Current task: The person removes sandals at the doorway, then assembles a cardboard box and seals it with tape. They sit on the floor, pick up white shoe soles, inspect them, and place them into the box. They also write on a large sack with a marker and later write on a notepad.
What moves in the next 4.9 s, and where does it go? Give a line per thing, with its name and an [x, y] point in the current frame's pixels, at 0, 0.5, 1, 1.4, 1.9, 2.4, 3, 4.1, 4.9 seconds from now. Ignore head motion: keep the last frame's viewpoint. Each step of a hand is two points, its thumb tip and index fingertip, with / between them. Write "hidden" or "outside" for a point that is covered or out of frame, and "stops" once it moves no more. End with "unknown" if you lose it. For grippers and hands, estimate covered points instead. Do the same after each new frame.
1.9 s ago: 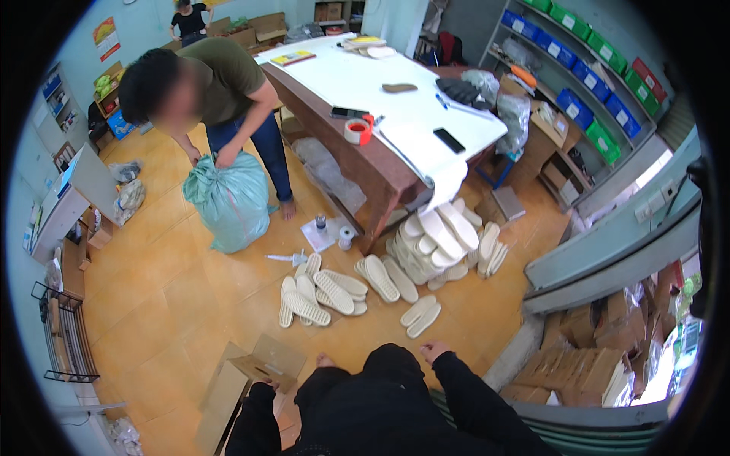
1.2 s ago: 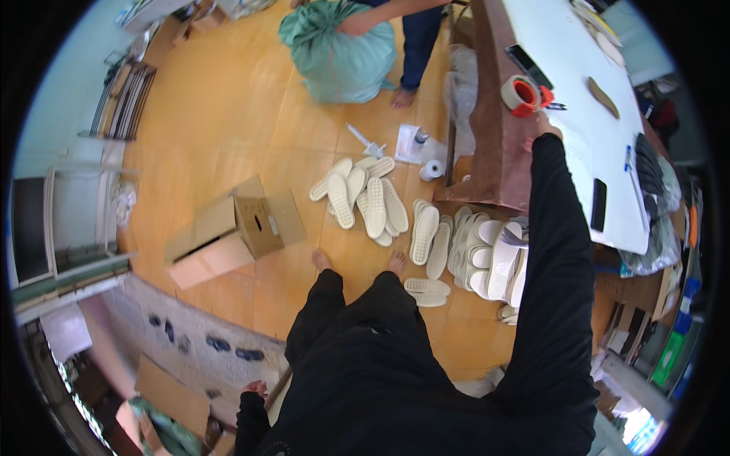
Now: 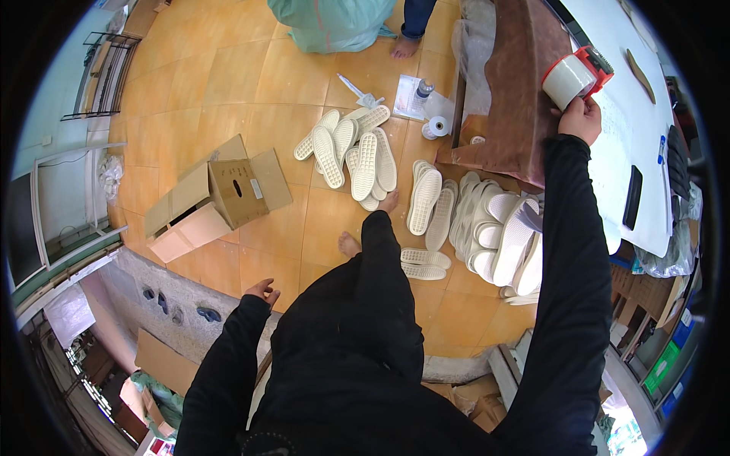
red tape dispenser: [576, 78] [579, 81] [268, 234] [136, 322] [88, 301] [104, 265] [164, 212] [203, 252] [221, 256]
brown cardboard box: [214, 201] [214, 201] [214, 201] [214, 201] [214, 201] [214, 201] [214, 201] [207, 209] [204, 212]
left hand: [278, 292]/[270, 279] [301, 286]/[295, 271] [242, 282]/[246, 266] [156, 313]/[158, 299] [106, 287]/[120, 271] [133, 251]/[136, 253] [165, 162]/[166, 163] [187, 194]/[180, 176] [198, 255]/[201, 245]
right hand: [576, 95]/[580, 93] [578, 96]/[578, 92] [309, 212]/[303, 201] [136, 293]/[145, 287] [97, 292]/[105, 278] [119, 273]/[130, 253] [176, 220]/[188, 205] [207, 265]/[217, 249] [218, 261]/[231, 253]

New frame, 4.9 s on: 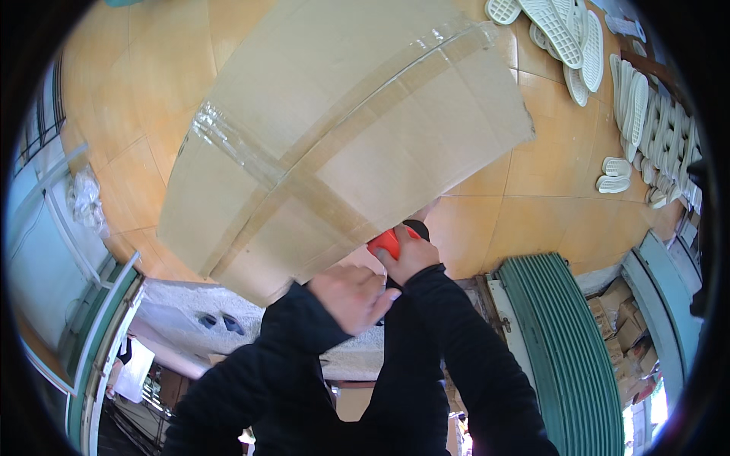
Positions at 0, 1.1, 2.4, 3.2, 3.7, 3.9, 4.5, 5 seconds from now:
red tape dispenser: [391, 242] [323, 311] [233, 200] [504, 5] [495, 19] [502, 15] [593, 114] [627, 187]
brown cardboard box: [342, 148] [227, 186] [306, 132] [364, 139] [321, 117] [313, 104] [304, 114] [306, 128]
left hand: [380, 278]/[373, 248] [209, 287]/[217, 279] [194, 234]/[207, 234] [186, 253]/[192, 254] [499, 93]/[418, 28] [494, 89]/[437, 18] [522, 37]/[483, 25] [190, 232]/[174, 247]
right hand: [381, 255]/[397, 224] [277, 363]/[249, 303] [211, 232]/[195, 206] outside [509, 2]/outside [505, 3]/outside [582, 96]/[597, 100] [616, 182]/[629, 180]

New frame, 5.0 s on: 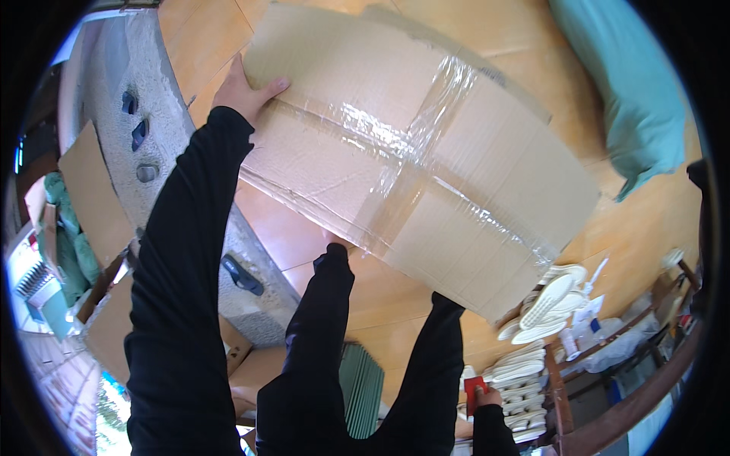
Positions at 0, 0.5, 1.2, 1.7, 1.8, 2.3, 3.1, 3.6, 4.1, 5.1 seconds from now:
red tape dispenser: [476, 393] [453, 421] [535, 397] [505, 439] [495, 443] outside outside stops
brown cardboard box: [411, 160] [462, 157] [416, 125] [362, 144] [362, 144] [362, 144] [362, 144] [362, 144] [362, 144] [528, 392]
left hand: [287, 85]/[249, 59] [286, 136]/[273, 120] [248, 407]/[242, 396] [255, 357]/[255, 347] [244, 334]/[244, 335] [377, 396]/[370, 376] outside [433, 442]/[429, 423] [347, 277]/[324, 215] [416, 429]/[414, 414]
right hand: [477, 387]/[482, 392] [460, 419]/[467, 419] [540, 398]/[549, 387] [499, 455]/[520, 433] outside/[506, 446] outside outside [511, 424]/[508, 421] outside outside

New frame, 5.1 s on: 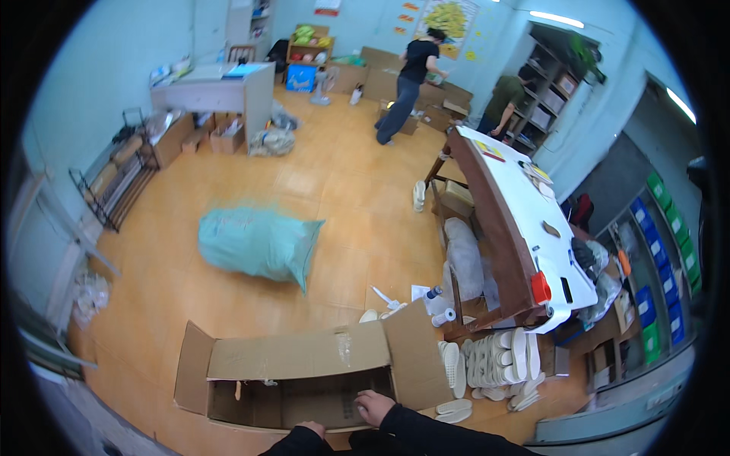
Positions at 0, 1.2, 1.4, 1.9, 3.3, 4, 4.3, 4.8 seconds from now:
brown cardboard box: [306, 376] [384, 381] [371, 376] [348, 360] [252, 342] [243, 353] [240, 363] [232, 377]
left hand: [322, 437]/[320, 436] [354, 433]/[351, 415] [266, 348]/[244, 309] [239, 399]/[239, 395] [178, 388]/[178, 388] [189, 397]/[189, 400] [190, 412]/[190, 416] [191, 446]/[189, 446]
right hand: [361, 409]/[358, 400] [422, 343]/[443, 337] [423, 353]/[449, 346] [361, 372]/[378, 353] outside outside [435, 439]/[434, 443] [447, 422]/[450, 425]

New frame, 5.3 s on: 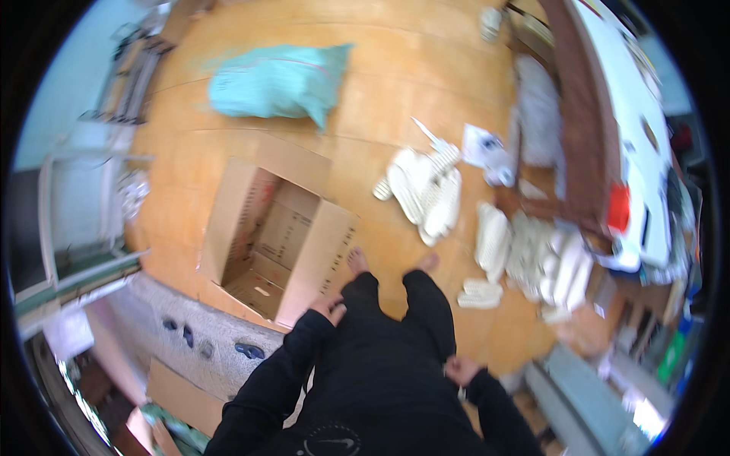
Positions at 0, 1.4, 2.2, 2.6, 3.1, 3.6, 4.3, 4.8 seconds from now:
white shoe sole: [443, 205] [443, 205] [448, 202] [383, 197] [370, 175] stops
white shoe sole: [405, 194] [405, 194] [405, 194] [405, 194] [405, 194] [405, 194] [390, 208] [386, 217]
white shoe sole: [425, 181] [425, 181] [425, 181] [425, 181] [423, 182] [419, 182] [369, 170] [399, 179]
left hand: [340, 307]/[337, 297] [343, 265]/[337, 265] [402, 203]/[411, 186] [376, 187]/[373, 188] [368, 191]/[364, 183] [385, 202]/[385, 199] [366, 161]/[368, 157] [387, 176]/[393, 171]
right hand: [441, 365]/[449, 372] [406, 271]/[408, 273] [464, 216]/[469, 212] [431, 190]/[437, 188] [417, 198]/[427, 197] [402, 203]/[406, 204] [392, 220]/[395, 222] [392, 218]/[393, 217]

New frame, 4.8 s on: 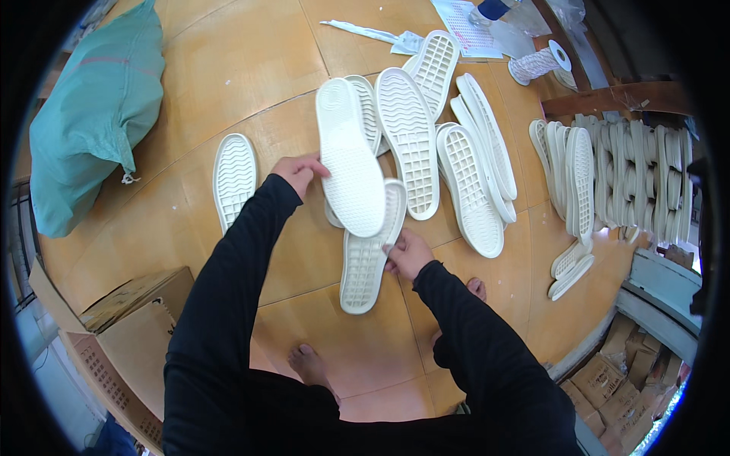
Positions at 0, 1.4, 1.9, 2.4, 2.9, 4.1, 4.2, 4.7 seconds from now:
white shoe sole: [234, 186] [247, 210] [301, 223] [337, 212] [309, 213] [354, 219] [368, 242] [330, 230]
white shoe sole: [371, 251] [370, 270] stops
white shoe sole: [349, 157] [276, 84] stops
white shoe sole: [407, 142] [410, 138] [385, 140] [374, 228] [411, 177] [444, 129] [377, 188] [332, 207]
left hand: [320, 168]/[328, 150] [241, 219]/[235, 218] [293, 233]/[281, 208] [350, 210]/[351, 193] [269, 214]/[290, 195] [314, 201]/[348, 190] [332, 208]/[352, 197] [304, 210]/[313, 194]
right hand: [383, 248]/[384, 241] [413, 175]/[423, 166] [425, 171]/[410, 141] [419, 202]/[394, 168] [443, 165]/[435, 157] [462, 155]/[461, 130] [448, 190]/[445, 162] [410, 259]/[375, 238]

